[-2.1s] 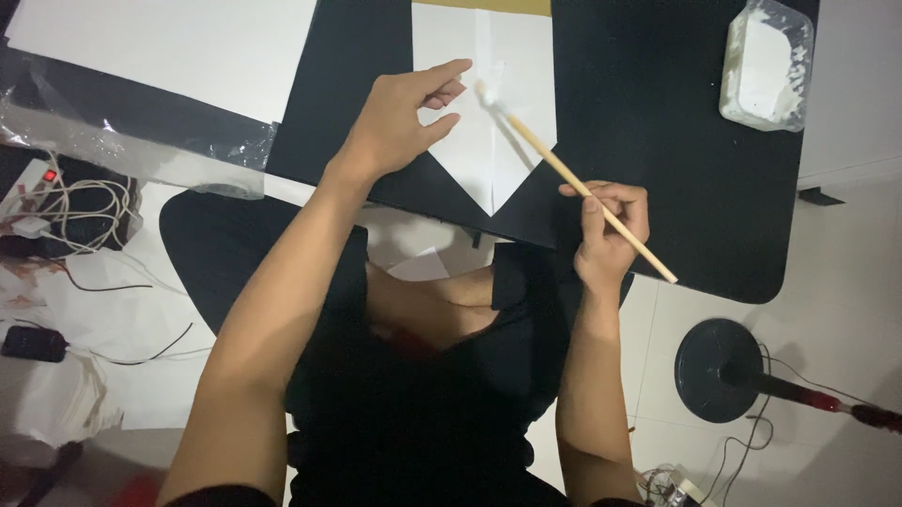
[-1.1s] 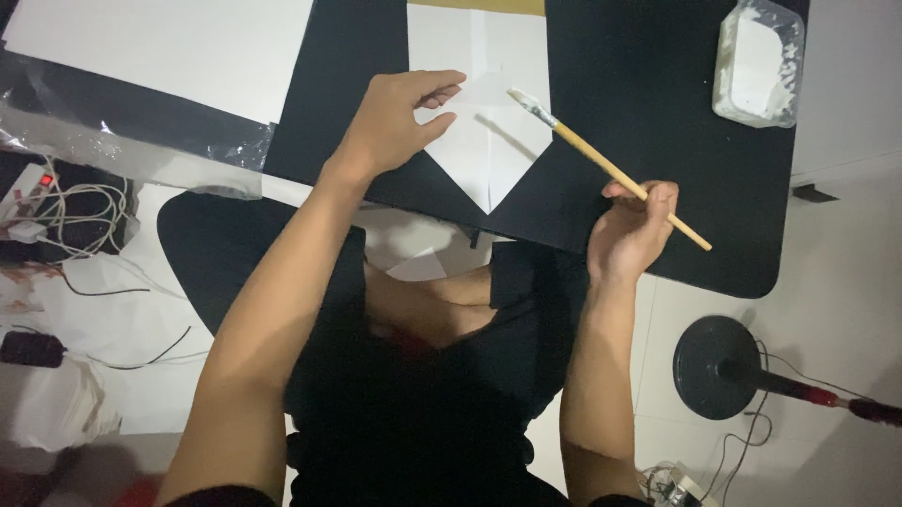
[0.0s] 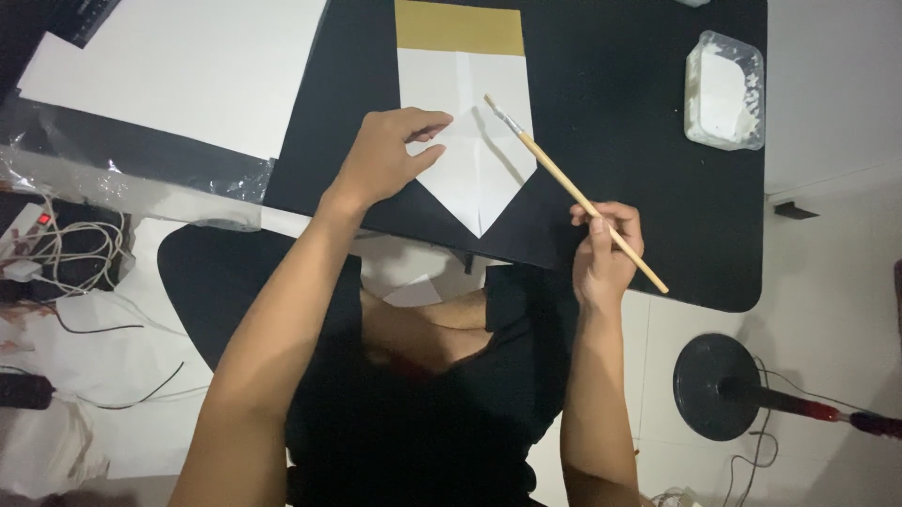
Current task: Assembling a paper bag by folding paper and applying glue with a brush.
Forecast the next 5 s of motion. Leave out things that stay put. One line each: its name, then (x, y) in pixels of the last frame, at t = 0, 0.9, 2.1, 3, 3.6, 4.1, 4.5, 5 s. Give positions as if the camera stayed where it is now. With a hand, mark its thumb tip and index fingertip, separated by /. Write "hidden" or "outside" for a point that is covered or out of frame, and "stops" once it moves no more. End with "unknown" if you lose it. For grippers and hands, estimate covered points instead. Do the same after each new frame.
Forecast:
right hand: (595, 213)/(598, 207) (599, 212)/(602, 208) (599, 217)/(598, 209) (590, 208)/(594, 201) (593, 206)/(592, 202) (593, 207)/(591, 206) (597, 215)/(596, 212) (576, 211)/(582, 214)

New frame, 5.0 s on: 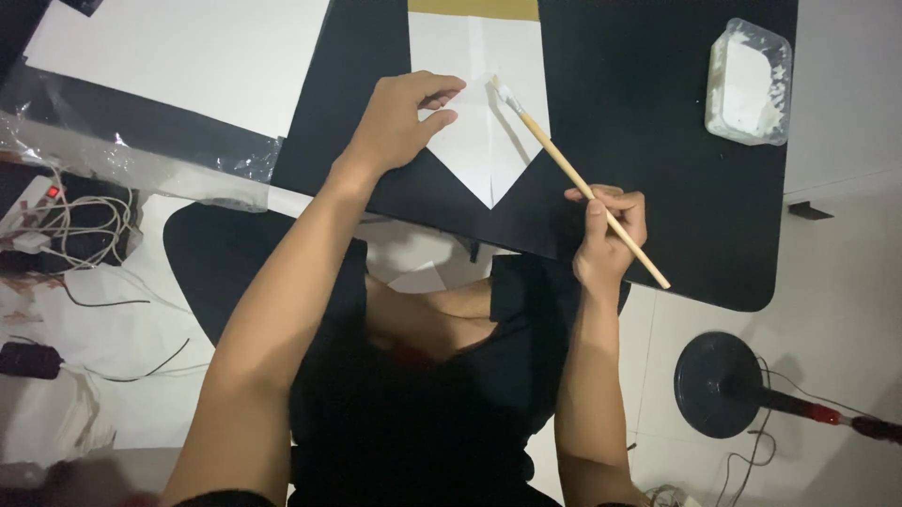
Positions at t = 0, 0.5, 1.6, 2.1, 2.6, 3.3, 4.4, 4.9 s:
wooden-handled glue brush: (581, 183) (571, 179) (565, 176) (571, 173) (574, 171) (590, 173) (841, 80) (665, 144)
left hand: (447, 118)/(459, 85) (448, 119)/(465, 69) (444, 119)/(462, 56) (443, 120)/(461, 54) (445, 120)/(462, 55) (443, 120)/(464, 54) (442, 121)/(461, 74) (440, 120)/(456, 86)
right hand: (592, 198)/(597, 202) (582, 195)/(585, 195) (577, 197)/(584, 190) (584, 194)/(590, 190) (589, 192)/(593, 187) (622, 198)/(617, 185) (870, 83)/(867, 85) (694, 164)/(695, 164)

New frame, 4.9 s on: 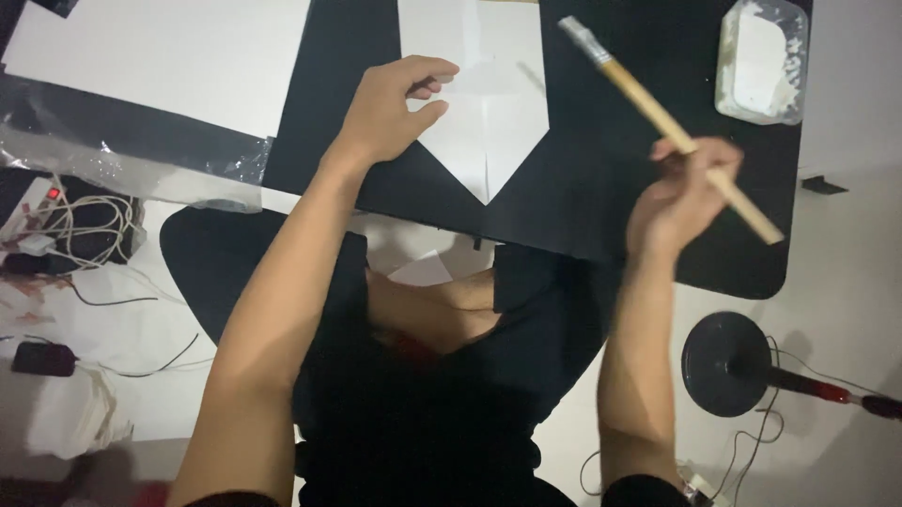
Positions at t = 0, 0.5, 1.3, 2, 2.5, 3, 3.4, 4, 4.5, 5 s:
wooden-handled glue brush: (669, 128) (582, 175) (626, 151) (668, 44) (663, 48) (647, 55) (650, 51) (650, 50) (619, 130) (575, 173)
right hand: (700, 149)/(701, 149) (588, 182)/(595, 177) (654, 177)/(650, 161) (695, 43)/(675, 37) (676, 46)/(661, 45) (651, 53)/(645, 47) (651, 47)/(643, 45) (649, 47)/(643, 42) (619, 135)/(629, 133) (568, 169)/(577, 168)

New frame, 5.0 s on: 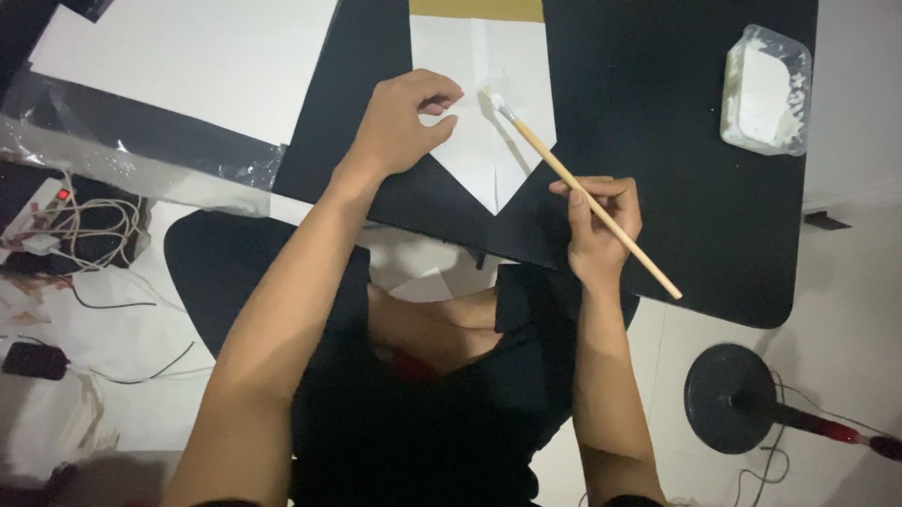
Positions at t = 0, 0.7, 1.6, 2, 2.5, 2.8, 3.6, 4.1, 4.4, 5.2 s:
wooden-handled glue brush: (579, 192) (566, 190) (571, 185) (598, 182) (879, 111) (863, 119) (820, 45) (686, 58) (664, 68) (658, 65)
right hand: (573, 187)/(582, 187) (554, 184)/(563, 182) (565, 183)/(577, 181) (600, 182)/(603, 172) (863, 97)/(863, 86) (846, 99)/(845, 94) (841, 67)/(808, 60) (703, 59)/(691, 56) (662, 62)/(652, 59) (648, 62)/(640, 60)

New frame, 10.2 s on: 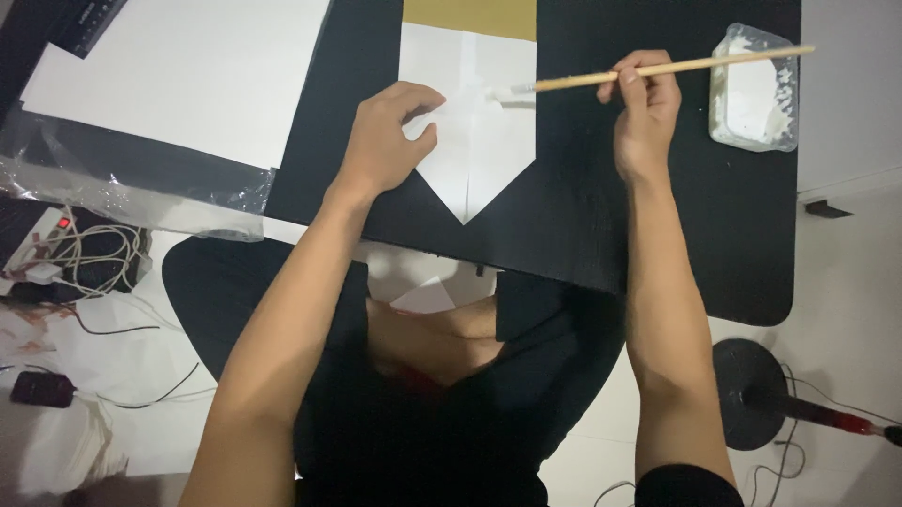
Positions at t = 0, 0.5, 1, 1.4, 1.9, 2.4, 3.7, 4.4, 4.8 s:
wooden-handled glue brush: (648, 70) (643, 72) (642, 136) (565, 211) (545, 212) (578, 196) (673, 77) (703, 82) (794, 145)
right hand: (628, 68)/(620, 66) (623, 71)/(617, 66) (616, 124)/(621, 118) (552, 201)/(566, 195) (526, 201)/(533, 192) (566, 188)/(576, 174) (635, 77)/(631, 75) (662, 80)/(664, 77) (784, 130)/(787, 117)

